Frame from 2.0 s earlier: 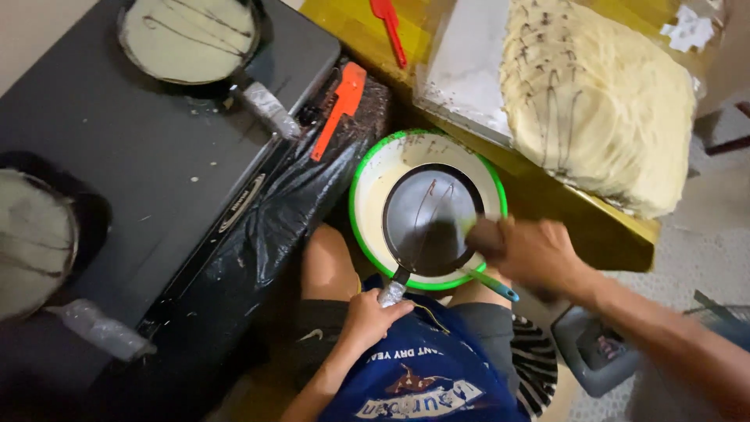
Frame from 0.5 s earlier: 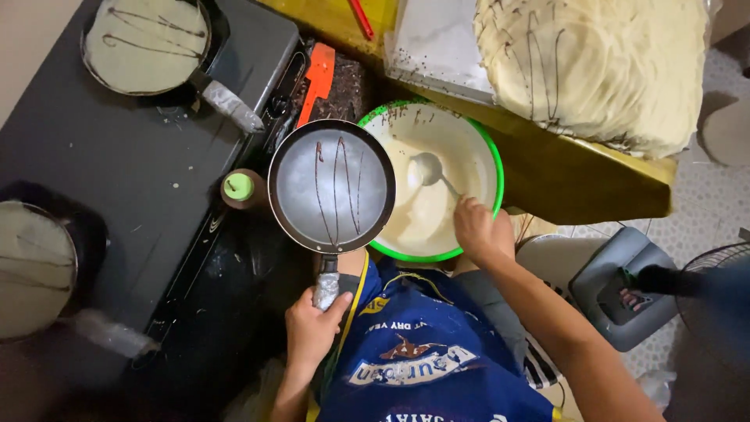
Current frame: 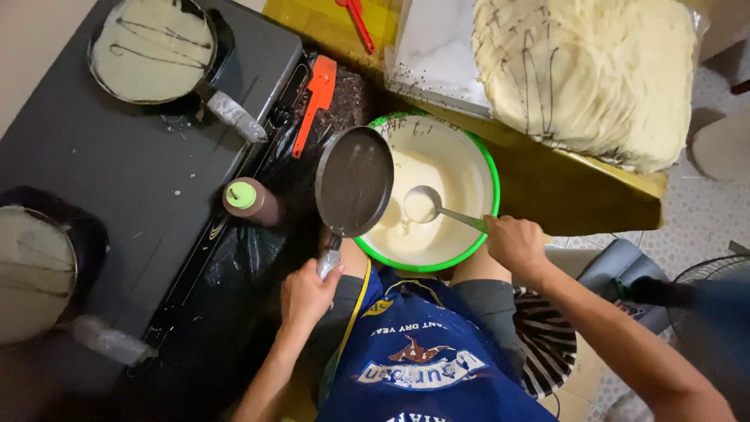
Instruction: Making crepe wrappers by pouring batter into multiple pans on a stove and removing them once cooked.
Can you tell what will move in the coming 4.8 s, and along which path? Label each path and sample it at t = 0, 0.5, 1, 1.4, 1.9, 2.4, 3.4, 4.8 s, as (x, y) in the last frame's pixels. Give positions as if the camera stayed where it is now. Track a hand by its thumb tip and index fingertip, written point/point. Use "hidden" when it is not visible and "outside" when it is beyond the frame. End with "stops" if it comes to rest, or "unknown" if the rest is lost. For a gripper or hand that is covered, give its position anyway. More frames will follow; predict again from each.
small black frying pan with wrapped handle: (354, 184) (387, 174) (373, 163) (391, 144) (424, 193) (440, 185) (403, 187) (340, 97)
small black frying pan with wrapped handle: (154, 48) (154, 48) (154, 48) (154, 48) (154, 48) (154, 48) (154, 48) outside
metal ladle with green handle: (451, 213) (445, 190) (447, 161) (458, 170) (461, 181) (504, 182) (490, 206) (468, 244)
left hand: (340, 268)/(320, 281) (366, 234)/(358, 247) (357, 230)/(354, 248) (402, 230)/(397, 241) (402, 233)/(386, 245) (411, 258)/(395, 266) (372, 245)/(355, 240) (339, 187)/(345, 211)
right hand: (498, 235)/(493, 230) (502, 230)/(500, 206) (498, 210)/(498, 181) (524, 235)/(518, 200) (494, 225)/(498, 206) (537, 242)/(542, 219) (514, 245)/(521, 236) (207, 44)/(198, 62)

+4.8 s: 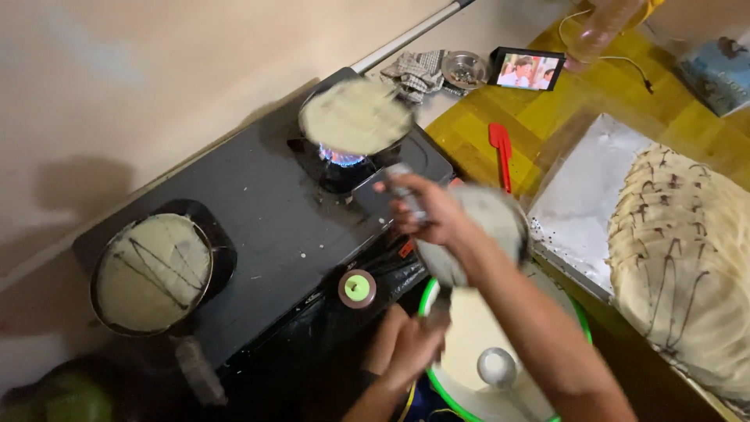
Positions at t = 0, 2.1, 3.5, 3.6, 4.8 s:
small black frying pan with wrapped handle: (475, 236) (341, 142) stops
small black frying pan with wrapped handle: (356, 117) (686, 96) (521, 366) (525, 373) (397, 274)
chocolate squeeze bottle with green cap: (357, 290) (357, 290) (573, 371) (574, 384) hidden
left hand: (446, 319)/(442, 343) (486, 396)/(479, 388) outside outside outside/(382, 419)
right hand: (397, 179)/(382, 187) (705, 201)/(708, 194) (570, 401)/(584, 383) (575, 414)/(596, 391) (429, 331)/(432, 311)

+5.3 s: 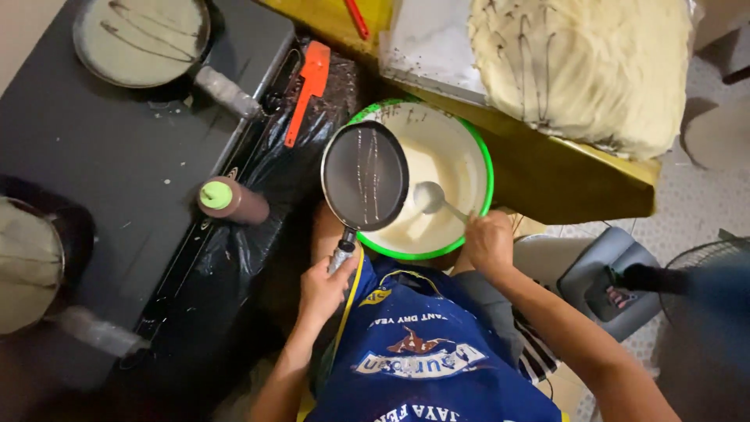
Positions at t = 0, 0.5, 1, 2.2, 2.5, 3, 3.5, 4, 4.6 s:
small black frying pan with wrapped handle: (364, 177) (358, 166) (393, 170) (432, 170) (437, 176) (428, 152) (419, 166) (428, 163) (386, 184)
metal ladle with green handle: (451, 210) (445, 207) (437, 183) (452, 166) (462, 164) (488, 188) (491, 183) (483, 207) (471, 216)
left hand: (355, 262)/(345, 280) (337, 242)/(319, 250) (358, 221)/(352, 239) (396, 218)/(387, 239) (393, 245)/(379, 256) (390, 238)/(386, 251) (379, 238)/(370, 254) (349, 235)/(330, 242) (341, 247)/(331, 244)
right hand: (478, 232)/(477, 220) (498, 224)/(492, 219) (506, 224)/(492, 195) (509, 218)/(501, 190) (513, 220)/(507, 192) (557, 252)/(553, 216) (539, 246)/(539, 215) (523, 245)/(518, 257) (506, 250)/(487, 252)

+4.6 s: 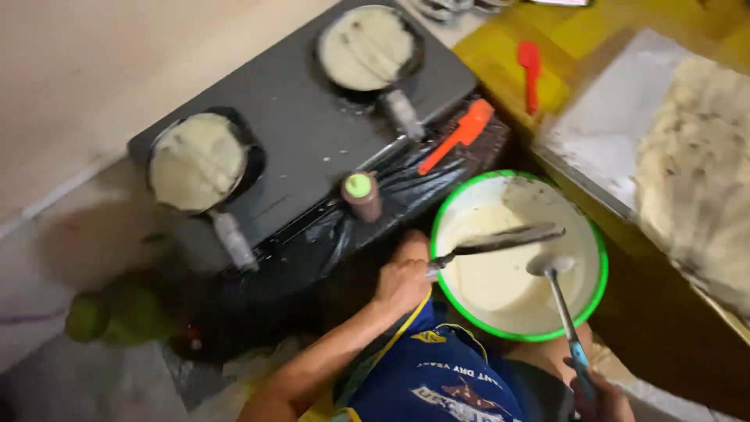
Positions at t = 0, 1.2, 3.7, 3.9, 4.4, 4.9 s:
small black frying pan with wrapped handle: (504, 240) (56, 275) (214, 169) stops
small black frying pan with wrapped handle: (197, 162) (197, 162) outside (630, 31) (237, 195) (453, 210)
metal ladle with green handle: (564, 314) (537, 319) stops
chocolate squeeze bottle with green cap: (362, 196) (362, 196) (362, 196) (362, 196) (376, 199) (550, 237)
left hand: (432, 275)/(424, 268) (154, 340)/(161, 339) (455, 283)/(440, 287) (518, 250)/(507, 227) (311, 302)/(307, 302) (425, 304)/(417, 313)
right hand: (590, 368)/(566, 360) (273, 249)/(277, 242) outside (649, 159)/(620, 197) (365, 230)/(394, 177) (531, 262)/(572, 232)

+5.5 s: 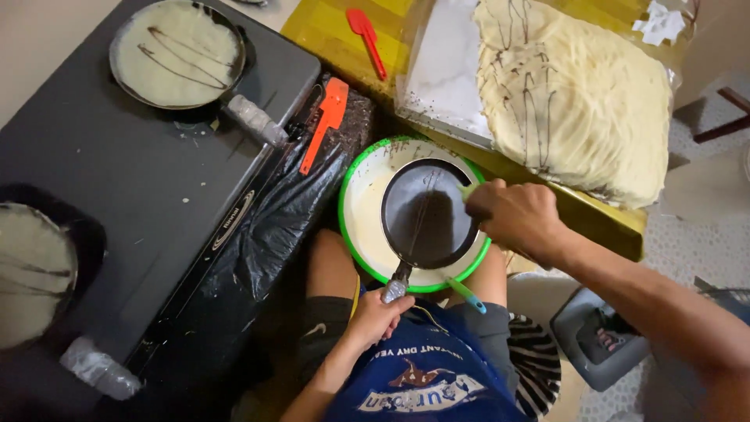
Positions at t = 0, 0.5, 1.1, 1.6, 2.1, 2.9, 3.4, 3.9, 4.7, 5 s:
small black frying pan with wrapped handle: (430, 215) (155, 191) (280, 187) (342, 191) (369, 193) (365, 170) (375, 155) (423, 202) (415, 193) (432, 211)
metal ladle with green handle: (459, 288) (459, 288) (430, 265) (450, 234) (460, 233) (452, 178) (451, 181) (463, 190) (513, 209) (448, 260)
chocolate squeeze bottle with green cap: (485, 204) (361, 178) (293, 200) (243, 216) stops
left hand: (409, 300)/(400, 312) (283, 310)/(278, 312) (319, 316)/(312, 310) (340, 296)/(340, 303) (335, 266)/(313, 280) (345, 233)/(343, 256) (381, 249)/(380, 263) (392, 236)/(379, 261) (377, 259)/(362, 270) (357, 263)/(346, 269)
right hand: (479, 225)/(480, 217) (351, 209)/(351, 191) (433, 267)/(434, 260) (476, 253)/(478, 253) (508, 262)/(506, 254) (507, 225)/(502, 195) (524, 239)/(511, 208) (507, 241)/(505, 216) (546, 259)/(552, 240) (483, 281)/(482, 280)

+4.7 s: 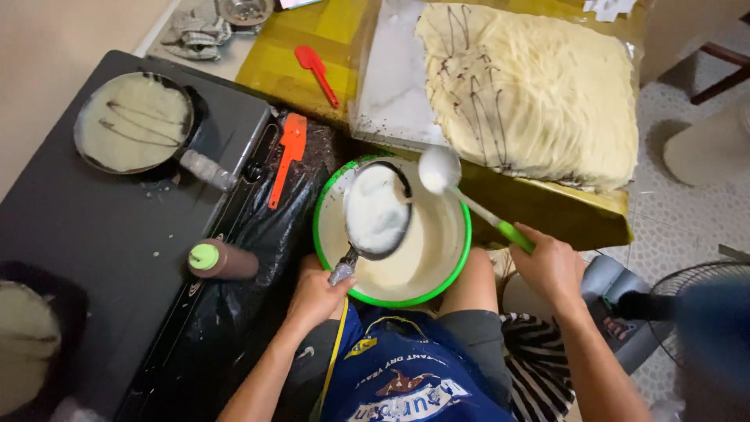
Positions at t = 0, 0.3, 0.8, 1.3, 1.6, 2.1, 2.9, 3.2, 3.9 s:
small black frying pan with wrapped handle: (135, 124) (135, 124) (135, 124) (135, 124) (117, 112) (361, 87) (472, 33) (467, 34) outside
small black frying pan with wrapped handle: (377, 211) (387, 227) (361, 226) (347, 229) (304, 181) (128, 130) (131, 135) stops
metal ladle with green handle: (476, 207) (436, 269) (429, 272) (446, 268) stops
left hand: (349, 282)/(338, 295) (322, 290)/(311, 298) (318, 284)/(308, 296) (346, 296)/(341, 308) (313, 259)/(317, 283) (184, 170)/(207, 181) (336, 302)/(357, 294) (337, 302)/(357, 296) (377, 314)/(375, 303)
right hand: (513, 251)/(519, 231) (471, 283)/(471, 283) (458, 282)/(463, 282) (226, 168)/(234, 166) (179, 149)/(175, 160) (427, 170)/(408, 169) (506, 84)/(514, 56) (505, 79)/(510, 52) (465, 27)/(461, 11)

